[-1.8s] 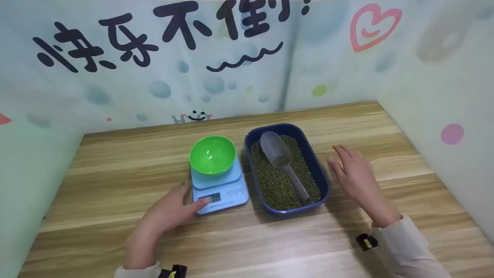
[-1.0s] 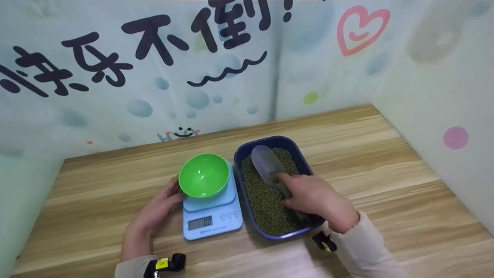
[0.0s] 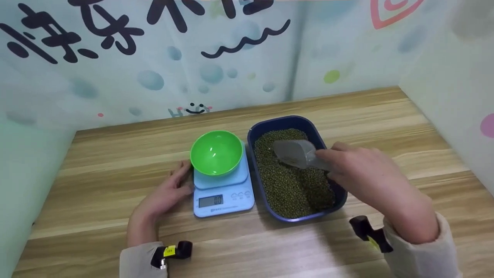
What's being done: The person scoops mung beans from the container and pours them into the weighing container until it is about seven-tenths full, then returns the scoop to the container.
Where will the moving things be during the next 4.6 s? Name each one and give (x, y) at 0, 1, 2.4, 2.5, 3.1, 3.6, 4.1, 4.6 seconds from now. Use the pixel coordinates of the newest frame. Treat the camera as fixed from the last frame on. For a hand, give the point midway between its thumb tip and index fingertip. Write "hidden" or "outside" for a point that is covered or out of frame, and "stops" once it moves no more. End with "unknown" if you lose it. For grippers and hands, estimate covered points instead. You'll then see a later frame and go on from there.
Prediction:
translucent plastic scoop: (303, 154) (331, 181) (302, 164) (299, 163) (292, 159) (294, 160) (299, 157) (307, 148)
right hand: (321, 160) (354, 173) (314, 166) (311, 163) (305, 165) (307, 165) (314, 165) (322, 159)

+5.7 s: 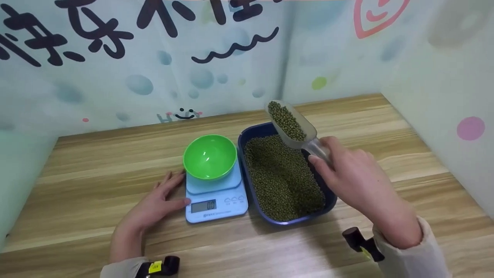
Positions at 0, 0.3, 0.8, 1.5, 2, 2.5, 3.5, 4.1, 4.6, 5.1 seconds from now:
translucent plastic scoop: (300, 134) (296, 135) (253, 143) (234, 145) (231, 155) (235, 160) (237, 162) (239, 155) (236, 152) (236, 150)
right hand: (315, 146) (310, 147) (272, 151) (255, 151) (251, 158) (257, 163) (261, 164) (258, 157) stops

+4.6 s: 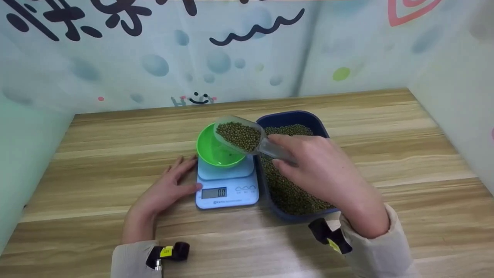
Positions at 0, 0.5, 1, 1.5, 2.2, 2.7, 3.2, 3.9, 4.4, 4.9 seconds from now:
translucent plastic scoop: (252, 140) (251, 138) (251, 137) (250, 137) (248, 137) (246, 137) (243, 137) (241, 135) stops

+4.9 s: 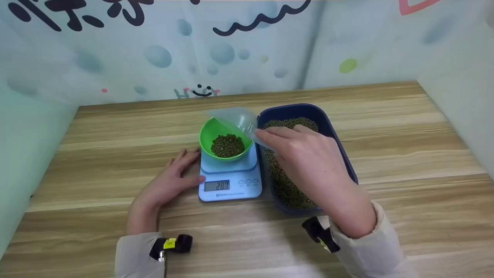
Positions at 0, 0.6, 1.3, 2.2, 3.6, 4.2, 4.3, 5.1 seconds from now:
translucent plastic scoop: (245, 125) (255, 120) (304, 122) (334, 157) (312, 167) (310, 171) (307, 169) (288, 148)
right hand: (267, 133) (279, 131) (344, 128) (362, 122) (316, 150) (334, 179) (330, 177) (306, 161)

